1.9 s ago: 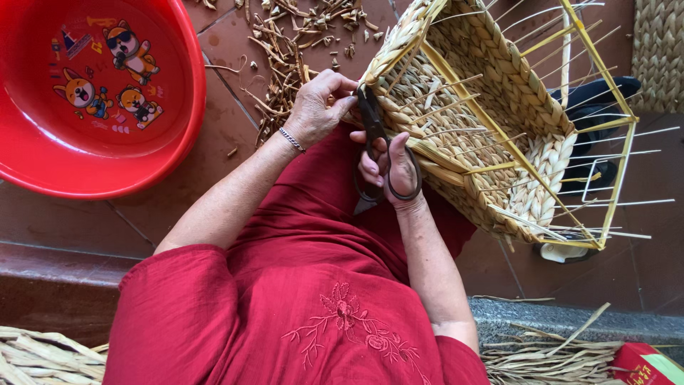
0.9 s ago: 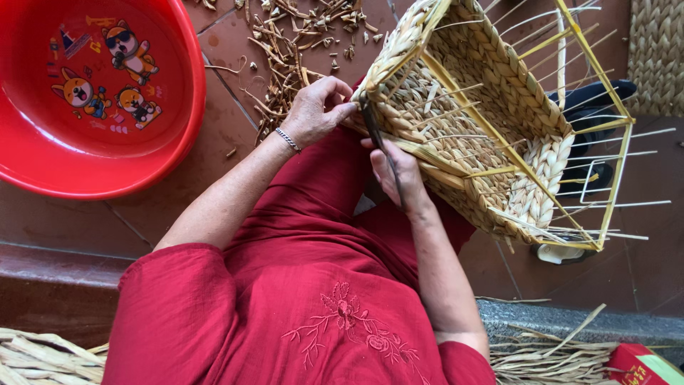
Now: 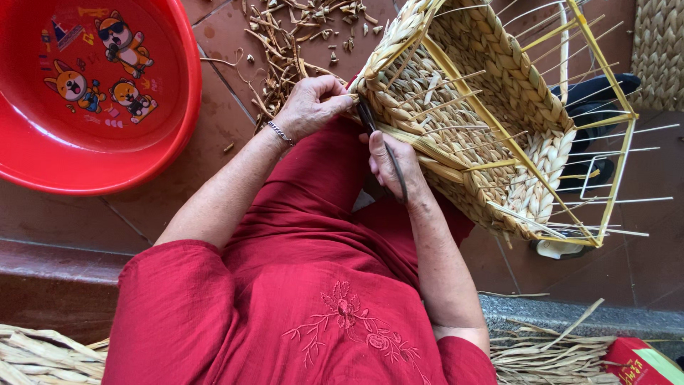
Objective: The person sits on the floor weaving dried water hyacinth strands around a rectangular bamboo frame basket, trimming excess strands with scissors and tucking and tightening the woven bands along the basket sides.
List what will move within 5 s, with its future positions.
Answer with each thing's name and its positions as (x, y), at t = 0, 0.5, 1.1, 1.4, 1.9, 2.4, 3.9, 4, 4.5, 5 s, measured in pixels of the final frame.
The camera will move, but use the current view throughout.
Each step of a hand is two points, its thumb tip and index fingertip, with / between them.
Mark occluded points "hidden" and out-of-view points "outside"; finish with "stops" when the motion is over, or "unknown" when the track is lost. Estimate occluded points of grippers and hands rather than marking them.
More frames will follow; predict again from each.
woven basket with bamboo frame: (489, 115) (489, 114) (485, 132) stops
black metal scissors: (378, 141) (376, 138) (387, 149) (408, 158) (425, 221) (417, 226) (417, 235) (424, 232) (392, 209) (410, 207)
short dried water hyacinth strand: hidden hidden hidden (364, 161) (347, 176) (340, 156) (370, 185) (347, 184) (340, 154) (382, 170)
left hand: (349, 101)/(346, 100) (350, 102)/(347, 103) (324, 104)/(338, 96) (354, 170)/(364, 143) (313, 111)/(325, 107) (314, 110)/(317, 95) (343, 168)/(350, 169) (339, 142)/(345, 139) (331, 137)/(345, 129) (356, 209)/(369, 190)
right hand: (377, 136)/(362, 144) (375, 135)/(360, 142) (362, 157)/(370, 146) (380, 157)/(393, 145) (397, 223)/(408, 210) (396, 221)/(404, 208) (414, 243)/(398, 224) (426, 242)/(403, 218) (358, 210)/(374, 199) (376, 205)/(391, 193)

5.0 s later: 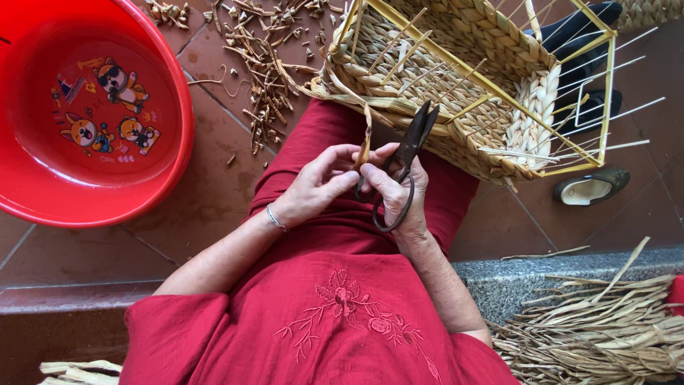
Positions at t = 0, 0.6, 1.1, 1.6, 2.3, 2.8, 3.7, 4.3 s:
black metal scissors: (402, 163) (380, 188) (358, 184) (348, 179) (340, 137) (324, 153) (394, 192) (479, 234)
short dried water hyacinth strand: (367, 134) (316, 134) (314, 153) (305, 157) (270, 188) (250, 126) (347, 170) (380, 124)
left hand: (351, 177)/(360, 157) (307, 135)/(321, 131) (315, 147)/(320, 145) (311, 142)/(315, 140) (277, 143)/(287, 145) (240, 110)/(239, 84) (354, 177)/(369, 161) (375, 129)/(389, 119)
right hand: (369, 168)/(381, 153) (371, 186)/(350, 174) (345, 184)/(338, 164) (337, 176)/(336, 179) (344, 122)/(321, 153) (301, 173)/(302, 153) (374, 197)/(380, 180) (464, 227)/(483, 229)

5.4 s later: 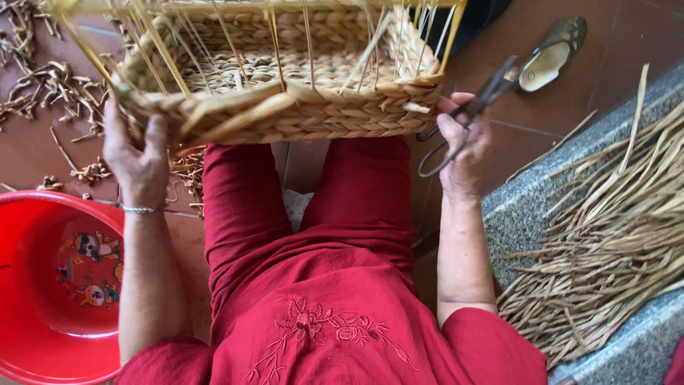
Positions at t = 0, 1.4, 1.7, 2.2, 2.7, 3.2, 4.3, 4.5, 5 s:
woven basket with bamboo frame: (280, 70) (336, 51) (339, 47) (337, 34) (331, 26) (327, 29) (320, 33) stops
black metal scissors: (468, 112) (461, 132) (451, 134) (499, 119) (501, 140) (455, 105) (459, 89) (456, 83) (442, 88)
short dried water hyacinth strand: hidden (140, 90) (151, 69) (288, 132) (431, 62) (432, 66) (363, 48) stops
left hand: (156, 120)/(122, 90) (230, 30)/(207, 14) (211, 32)/(199, 5) (326, 126)/(331, 119) (434, 74)/(440, 65) (429, 64)/(427, 64) (401, 59)/(396, 56) (403, 55)/(399, 54) (408, 47)/(404, 49)
right hand: (443, 122)/(457, 100) (435, 138)/(454, 115) (426, 138)/(442, 117) (472, 119)/(490, 101) (475, 144)/(502, 127) (430, 118)/(460, 79) (440, 112)/(462, 72) (438, 106)/(458, 63) (425, 107)/(445, 64)

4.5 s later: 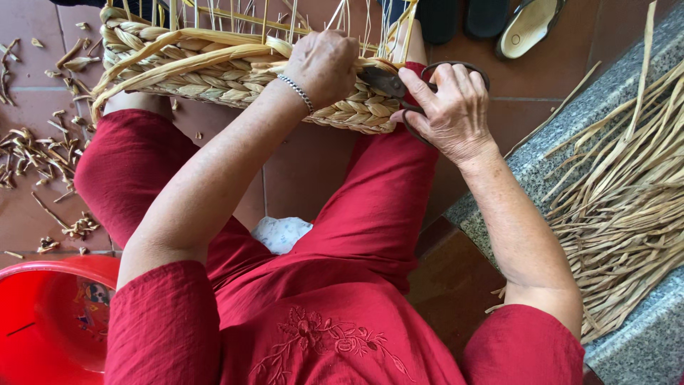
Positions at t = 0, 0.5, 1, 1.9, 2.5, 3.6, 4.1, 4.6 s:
woven basket with bamboo frame: (248, 62) (246, 63) (261, 75) (273, 65) (263, 66) (263, 66) (267, 72) (267, 72)
black metal scissors: (406, 91) (394, 97) (408, 94) (332, 127) (330, 127) (317, 122) (322, 121) (488, 121)
short dried water hyacinth strand: (294, 66) (296, 64) (299, 167) (279, 152) (275, 154) (275, 154) (290, 161) (248, 164)
left hand: (347, 64)/(343, 64) (350, 55)/(347, 57) (310, 172)/(306, 160) (282, 117)/(283, 123) (274, 119)/(276, 126) (276, 120)/(274, 128) (302, 137)/(303, 135) (229, 143)/(239, 132)
right hand: (394, 117)/(403, 71) (381, 119)/(391, 72) (392, 114)/(408, 70) (325, 121)/(330, 137) (322, 107)/(324, 141) (303, 116)/(314, 136) (319, 119)/(321, 136) (499, 100)/(474, 101)

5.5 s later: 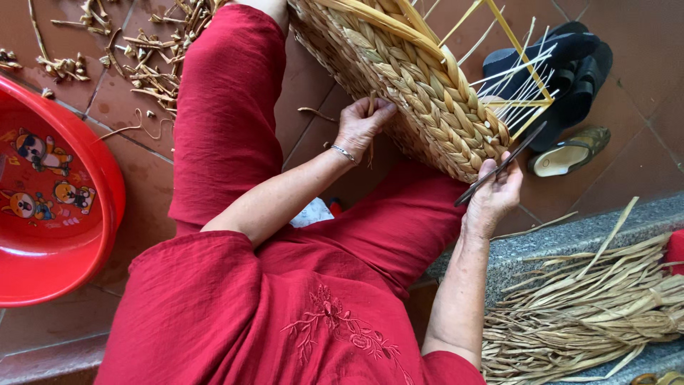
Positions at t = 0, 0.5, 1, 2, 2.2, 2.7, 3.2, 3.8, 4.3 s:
woven basket with bamboo frame: (417, 80) (413, 74) (410, 74) (390, 92) (397, 84) (426, 87) stops
short dried water hyacinth strand: (371, 123) (374, 113) hidden hidden hidden hidden (279, 89) (320, 122) (367, 65)
left hand: (397, 102)/(391, 106) (397, 103)/(390, 109) outside (253, 16)/outside (249, 58)/(229, 39) (249, 71)/(247, 50) (312, 99)/(319, 86) (352, 136)/(374, 107) (410, 59)/(409, 43)
right hand: (490, 159)/(507, 153) (476, 159)/(500, 153) (460, 197)/(474, 193) (471, 166)/(477, 158) (480, 155)/(498, 145) (492, 160)/(544, 158) (409, 107)/(409, 81) (403, 101)/(408, 93) (405, 101)/(410, 93)

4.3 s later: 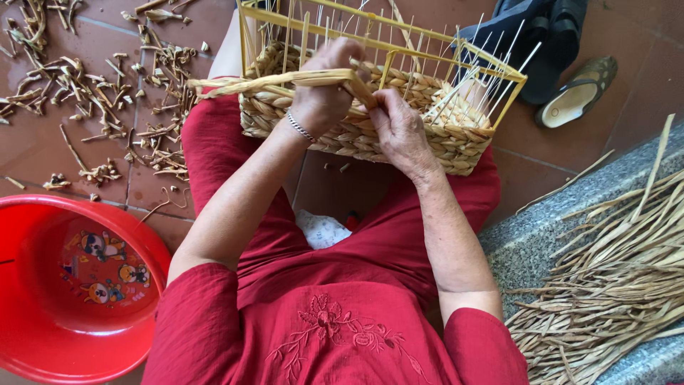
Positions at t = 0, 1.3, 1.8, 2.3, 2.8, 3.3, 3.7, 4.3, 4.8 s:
short dried water hyacinth strand: (326, 91) (153, 156) (278, 134) (294, 91) (288, 91) (286, 101) (291, 105) (291, 101) hidden
left hand: (362, 72)/(354, 60) (207, 128)/(196, 132) (314, 126)/(314, 116) (323, 70)/(332, 65) (302, 123)/(271, 67) (329, 112)/(322, 105) (338, 111)/(331, 110) (277, 142)/(268, 137) (276, 124)/(282, 113)
right hand: (371, 109)/(373, 101) (350, 104)/(337, 94) (353, 106)/(354, 99) (354, 101)/(352, 97) (337, 110)/(335, 101) (344, 125)/(345, 114) (345, 116)/(349, 114) (342, 88)/(330, 81) (328, 105)/(326, 98)

